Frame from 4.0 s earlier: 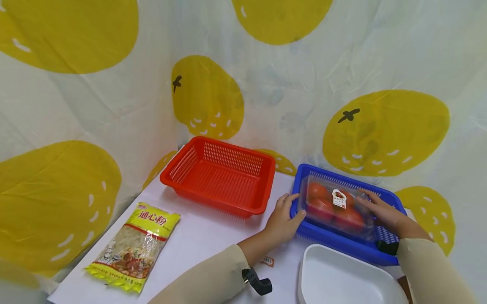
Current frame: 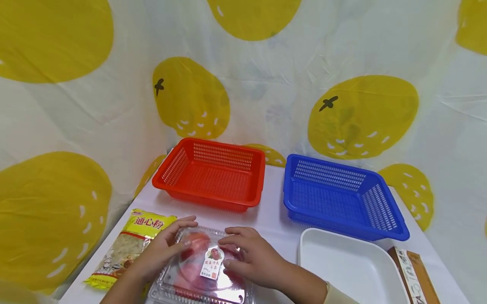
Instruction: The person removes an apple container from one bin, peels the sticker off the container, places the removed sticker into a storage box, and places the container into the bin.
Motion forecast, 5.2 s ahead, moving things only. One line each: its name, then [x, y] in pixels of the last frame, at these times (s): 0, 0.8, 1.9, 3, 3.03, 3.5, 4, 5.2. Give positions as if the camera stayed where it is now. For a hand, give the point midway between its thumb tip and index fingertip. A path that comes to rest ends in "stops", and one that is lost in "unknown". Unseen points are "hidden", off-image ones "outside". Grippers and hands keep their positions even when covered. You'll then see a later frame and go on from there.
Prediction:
white fruit label sticker: [212, 263] [212, 265] [327, 259] [323, 271] stops
left hand: [198, 234] [199, 236] [199, 236] [195, 231] [193, 229] [161, 179] [163, 170] [171, 176]
right hand: [226, 253] [221, 250] [332, 246] [332, 267] [332, 267] [280, 251] [251, 248] [251, 258]

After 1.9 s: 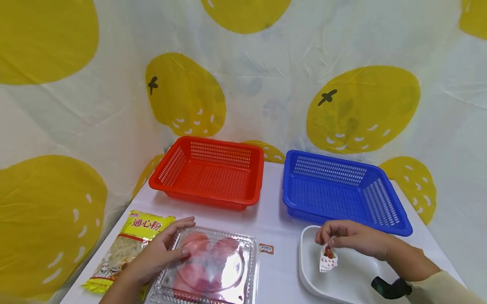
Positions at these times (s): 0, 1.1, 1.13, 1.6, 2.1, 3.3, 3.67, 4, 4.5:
clear plastic container of red apples: [208, 267] [208, 266] [208, 266] [208, 266] [209, 265] [208, 274] [225, 255] [234, 207] [214, 162]
white fruit label sticker: [328, 258] [324, 271] stops
left hand: [197, 237] [192, 232] [190, 231] [157, 180] [159, 171] [168, 177] stops
right hand: [332, 245] [333, 265] [333, 265] [280, 251] [250, 249] [250, 258] [267, 233] [278, 185] [248, 146]

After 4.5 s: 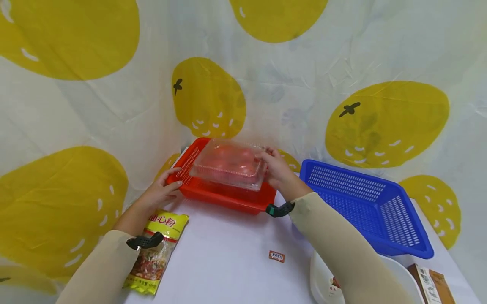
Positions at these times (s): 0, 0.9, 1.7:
clear plastic container of red apples: [229, 165] [219, 164] [217, 170]
right hand: [263, 152] [249, 148] [247, 159]

